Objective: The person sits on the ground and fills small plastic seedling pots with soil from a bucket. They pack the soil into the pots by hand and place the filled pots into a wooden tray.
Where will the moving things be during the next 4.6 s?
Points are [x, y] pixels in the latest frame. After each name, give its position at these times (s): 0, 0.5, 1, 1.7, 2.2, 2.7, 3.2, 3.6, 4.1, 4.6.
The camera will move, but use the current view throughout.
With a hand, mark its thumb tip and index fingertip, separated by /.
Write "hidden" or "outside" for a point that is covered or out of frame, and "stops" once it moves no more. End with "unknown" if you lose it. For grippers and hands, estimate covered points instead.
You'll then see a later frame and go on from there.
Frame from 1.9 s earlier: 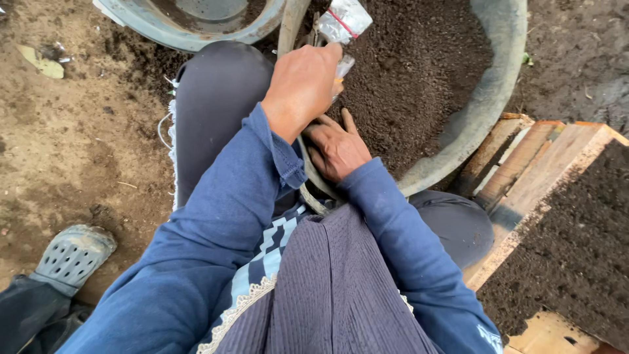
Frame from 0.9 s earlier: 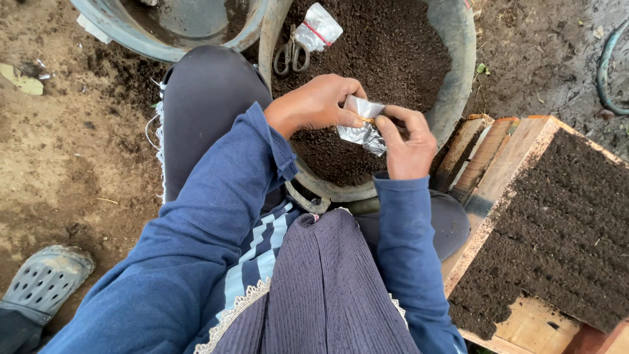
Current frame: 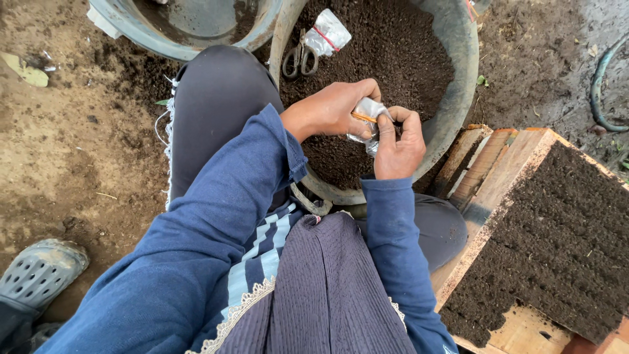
bundle of plastic bags with orange rubber band: [365, 119] [368, 119] [350, 129] [312, 122] stops
loose stack of small clear plastic bags: hidden [385, 114] [391, 117] [395, 129] [391, 130] [391, 132] [385, 147] [360, 157] [341, 168] [341, 168]
small clear plastic seedling bag: hidden hidden hidden hidden hidden hidden hidden hidden [383, 136] [398, 140]
left hand: [374, 141]/[375, 113] [370, 140]/[363, 115] [351, 140]/[349, 122] [393, 124]/[389, 112] [384, 111]/[381, 117] [394, 101]/[381, 110] [394, 112]/[395, 138] [371, 140]/[348, 144] [391, 153]/[389, 116] [398, 143]/[394, 137]
right hand: [383, 120]/[389, 124] [395, 121]/[395, 125] [401, 121]/[401, 126] [404, 126]/[409, 128] [397, 128]/[408, 119] [411, 114]/[406, 136] [403, 127]/[390, 140] [423, 150]/[423, 149] [386, 150]/[389, 149] [407, 144]/[410, 144]

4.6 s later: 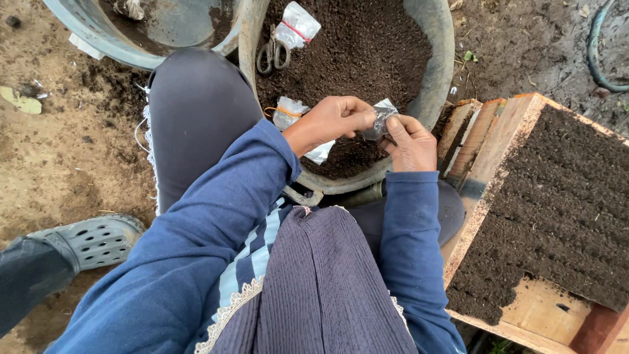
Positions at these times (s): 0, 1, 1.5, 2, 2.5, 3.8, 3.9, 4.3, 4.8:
small clear plastic seedling bag: [378, 121] [367, 132] [356, 130] [374, 131] [376, 128] [371, 130] [375, 130] [416, 154] [553, 297]
left hand: [377, 123]/[375, 119] [372, 115]/[369, 123] [348, 114]/[337, 128] [368, 134]/[363, 143] [372, 137]/[365, 143] [383, 155]/[382, 137] [381, 155]/[383, 137] [396, 160]/[415, 132] [486, 305]/[504, 303]
right hand: [389, 125]/[392, 124] [378, 127]/[380, 128] [365, 128]/[370, 119] [424, 100]/[413, 98] [394, 127]/[385, 118] [415, 100]/[401, 124] [403, 106]/[385, 119] [414, 169]/[428, 151] [535, 294]/[556, 293]

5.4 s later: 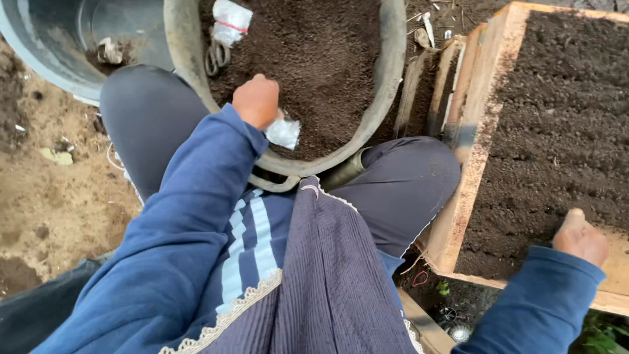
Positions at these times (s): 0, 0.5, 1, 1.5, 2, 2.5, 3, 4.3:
small clear plastic seedling bag: hidden [300, 108] [303, 119] [296, 106] [306, 99] [311, 95] [307, 98] [369, 106]
left hand: [279, 115]/[273, 102] [296, 108]/[289, 103] [303, 110]/[299, 103] [298, 104]/[288, 112] [297, 98]/[306, 105] [310, 104]/[306, 110] [313, 117]/[315, 98] [352, 126]/[355, 95]
right hand: [574, 224]/[573, 230] [350, 102]/[353, 100] [308, 113]/[307, 110] [291, 118]/[295, 111] [345, 107]/[338, 60] [313, 77]/[306, 75] [325, 114]/[318, 73] [362, 118]/[367, 96]

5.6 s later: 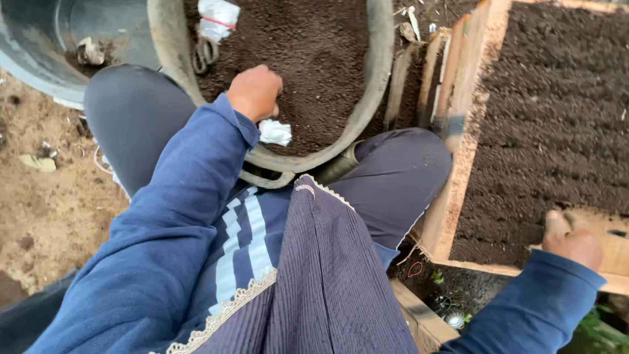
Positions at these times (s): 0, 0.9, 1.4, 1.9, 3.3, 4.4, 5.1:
small clear plastic seedling bag: hidden [302, 110] [295, 116] [289, 106] [290, 83] [287, 83] [290, 90]
left hand: [274, 114]/[274, 102] [302, 103]/[299, 93] [299, 90]/[299, 95] [294, 93]/[290, 101] [290, 84]/[298, 83] [300, 107]/[300, 80] [297, 109]/[294, 86]
right hand: [553, 215]/[563, 218] [309, 98]/[312, 93] [303, 96]/[308, 89] [283, 109]/[289, 106] [304, 97]/[296, 86] [307, 17]/[300, 50] [293, 109]/[288, 88]

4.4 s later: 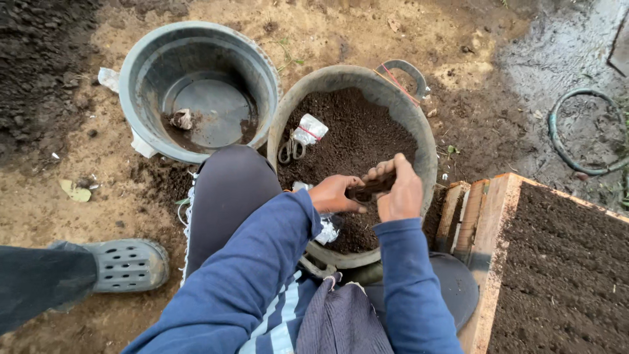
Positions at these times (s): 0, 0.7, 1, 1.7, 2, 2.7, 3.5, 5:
small clear plastic seedling bag: [360, 194] [360, 200] [358, 199] [359, 202] [361, 202] [390, 209] outside hidden
small clear plastic seedling bag: hidden hidden hidden hidden hidden hidden [359, 214] [328, 212]
left hand: [368, 215]/[368, 194] [363, 215]/[360, 197] [357, 222]/[359, 187] [356, 219]/[359, 193] [356, 222]/[360, 195] [353, 220]/[356, 188] outside [323, 202]/[324, 202]
right hand: [401, 159]/[391, 177] [359, 214]/[359, 198] [364, 214]/[366, 198] [367, 217]/[370, 201] [372, 220]/[371, 205] [387, 222]/[391, 205] outside outside

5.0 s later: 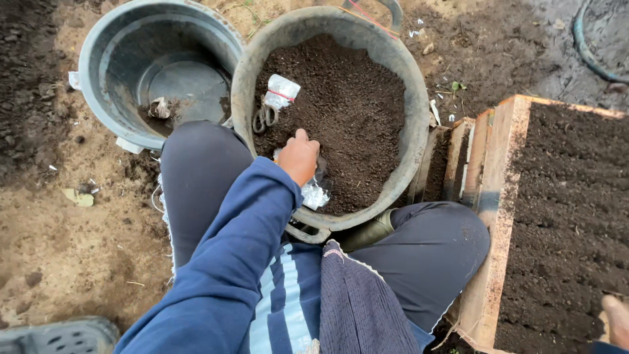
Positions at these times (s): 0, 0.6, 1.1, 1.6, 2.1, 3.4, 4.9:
small clear plastic seedling bag: [318, 169] [333, 175] [333, 158] [319, 142] [323, 151] [338, 152] [339, 155]
left hand: [310, 159]/[311, 159] [334, 168]/[332, 160] [333, 145]/[340, 137] [315, 118]/[317, 129] [322, 143]/[316, 157] [335, 161]/[332, 163] [353, 175]/[352, 155]
right hand: [600, 295]/[603, 302] [345, 162]/[344, 160] [334, 167]/[346, 165] [326, 151]/[329, 146] [327, 164]/[329, 158] [349, 149]/[334, 146] [370, 122]/[367, 136]

